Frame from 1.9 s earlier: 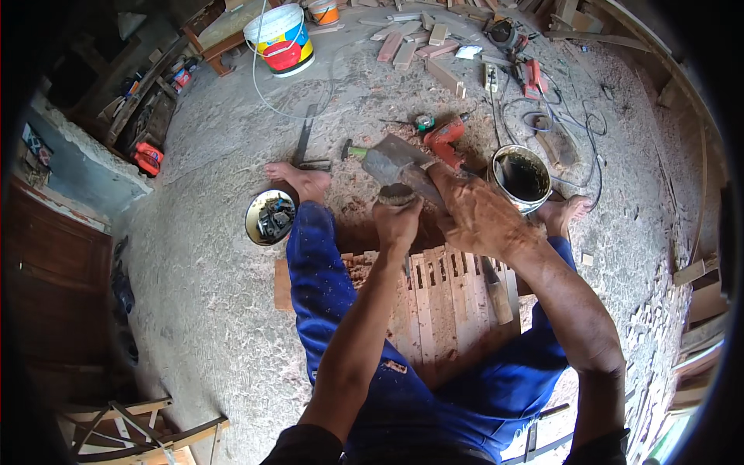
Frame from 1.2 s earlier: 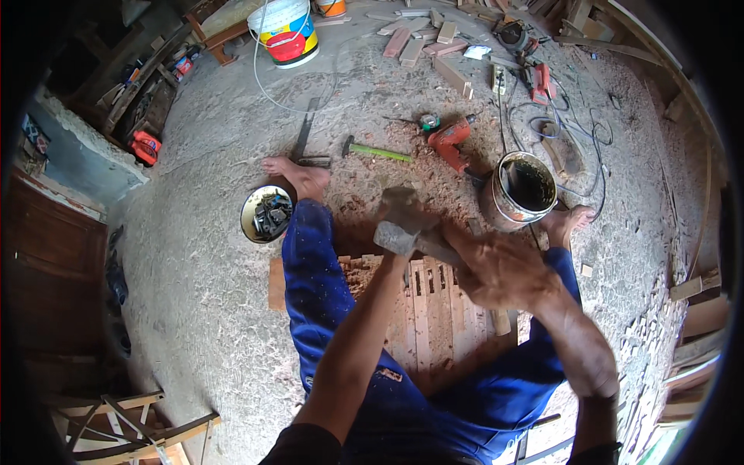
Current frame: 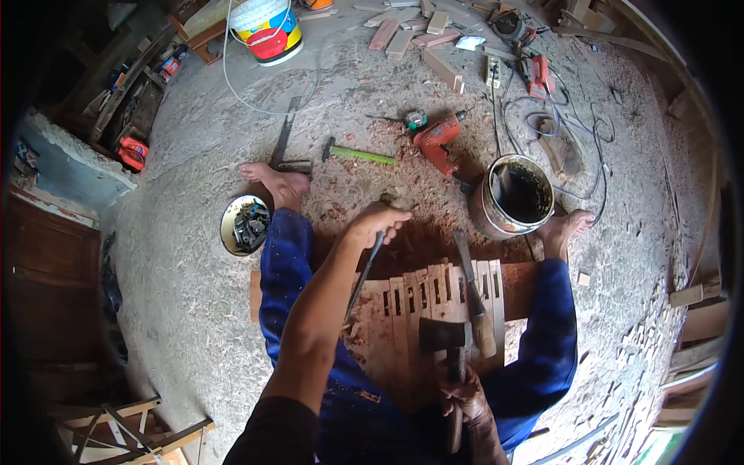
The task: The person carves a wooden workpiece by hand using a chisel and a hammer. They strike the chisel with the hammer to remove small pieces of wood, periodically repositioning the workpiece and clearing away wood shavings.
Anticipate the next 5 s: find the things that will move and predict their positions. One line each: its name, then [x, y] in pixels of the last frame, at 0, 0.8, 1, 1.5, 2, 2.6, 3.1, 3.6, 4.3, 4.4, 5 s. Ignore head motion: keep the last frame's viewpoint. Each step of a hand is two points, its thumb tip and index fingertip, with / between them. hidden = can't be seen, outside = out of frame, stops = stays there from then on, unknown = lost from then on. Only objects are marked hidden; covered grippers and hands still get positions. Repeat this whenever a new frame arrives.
narrow chisel with mushroomed wooden handle: [375, 248] [256, 332] [255, 339] [255, 339] [264, 336] [260, 346] [367, 354] [538, 310] [470, 320] [392, 332] [261, 365]
hatchet-style hammer with wooden handle: [455, 358] [453, 359] [452, 361] [452, 361] [452, 361] [464, 366] [450, 385] stops
left hand: [410, 216]/[401, 220] [273, 319]/[260, 317] [276, 323]/[264, 318] [276, 326]/[262, 323] [285, 324]/[268, 314] [295, 313]/[267, 311] [369, 333]/[382, 316] [382, 367]/[375, 348] [397, 389]/[396, 364] [368, 357]/[373, 327] [189, 331]/[208, 329]
right hand: [445, 383]/[445, 363] [443, 373]/[458, 353] [385, 399]/[376, 389] [374, 246]/[375, 244] [397, 267]/[396, 237] [454, 381]/[460, 362] [395, 385]/[396, 365] [502, 356]/[490, 347] [452, 368]/[450, 361] [412, 385]/[414, 375] [387, 402]/[396, 396]

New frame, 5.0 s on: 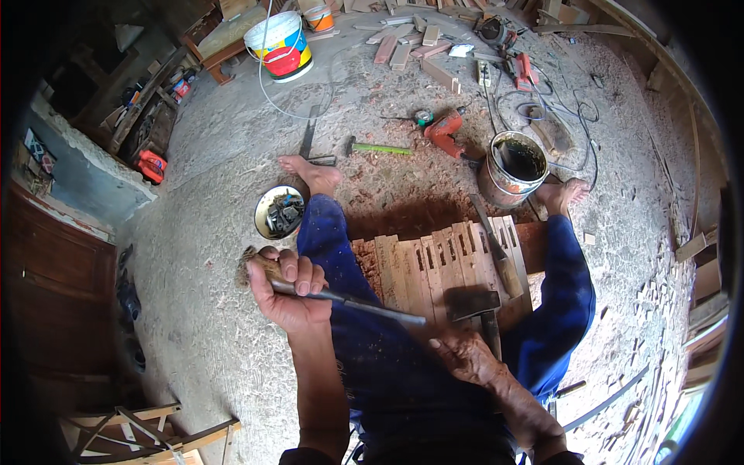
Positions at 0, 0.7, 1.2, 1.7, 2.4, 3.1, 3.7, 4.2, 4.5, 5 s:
narrow chisel with mushroomed wooden handle: [320, 293] [361, 287] [378, 297] [382, 299] [379, 301] [381, 297] [379, 298] [370, 301] [368, 295] [360, 244]
left hand: [248, 265]/[271, 256] [345, 265]/[347, 269] [394, 281]/[389, 283] [399, 283]/[391, 280] [398, 284]/[389, 280] [401, 279]/[394, 284] [399, 281]/[392, 287] [386, 283]/[380, 285] [384, 277]/[376, 274] [383, 224]/[370, 224]
right hand: [432, 346]/[438, 343] [475, 300]/[476, 282] [499, 262]/[505, 252] [495, 267]/[505, 252] [495, 270]/[507, 251] [481, 270]/[468, 252] [450, 270]/[457, 236] [432, 288]/[424, 272] [437, 293]/[430, 270] [483, 319]/[501, 294]

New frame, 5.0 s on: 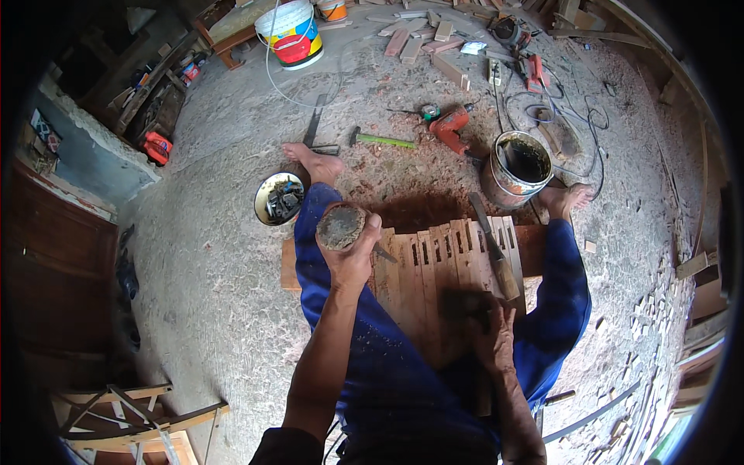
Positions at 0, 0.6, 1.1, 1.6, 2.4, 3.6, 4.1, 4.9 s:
narrow chisel with mushroomed wooden handle: [351, 235] [354, 230] [342, 235] [345, 240] [369, 227] [302, 305] [313, 282] hidden
hatchet-style hammer with wooden handle: [474, 323] [474, 335] [473, 336] [472, 336] [474, 340] [465, 350] stops
left hand: [375, 216]/[363, 216] [378, 213]/[367, 212] [367, 223]/[352, 219] [371, 225]/[360, 224] [389, 213]/[381, 215] [336, 290]/[327, 277] [328, 280]/[326, 274] [404, 318]/[421, 311]
right hand: [475, 320]/[494, 296] [476, 352]/[475, 353] [473, 334]/[470, 338] [473, 336]/[473, 341] [470, 339]/[469, 334] [499, 357]/[503, 348] [517, 397]/[525, 387] [500, 416]/[514, 395]

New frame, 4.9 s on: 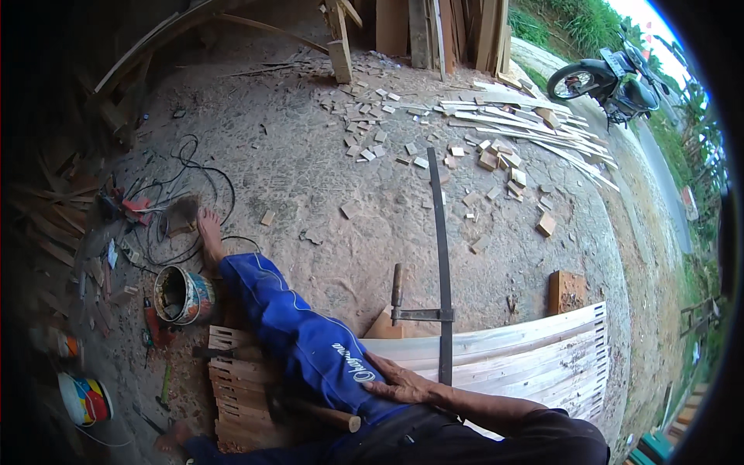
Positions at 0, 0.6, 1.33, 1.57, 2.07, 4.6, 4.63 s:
narrow chisel with mushroomed wooden handle: hidden hidden outside outside hidden [245, 351] [249, 348]
hatchet-style hammer with wooden handle: [305, 408] [305, 408] [257, 390] [245, 385] hidden hidden hidden
left hand: [260, 449]/[254, 438] [224, 423]/[211, 409] [285, 460]/[259, 454] outside [272, 410]/[248, 403] outside outside
right hand: [367, 388]/[365, 355] [358, 384]/[348, 364] [286, 356]/[272, 350] [219, 330]/[205, 319] [194, 360]/[179, 345] [239, 358]/[239, 356] [240, 356]/[240, 355]

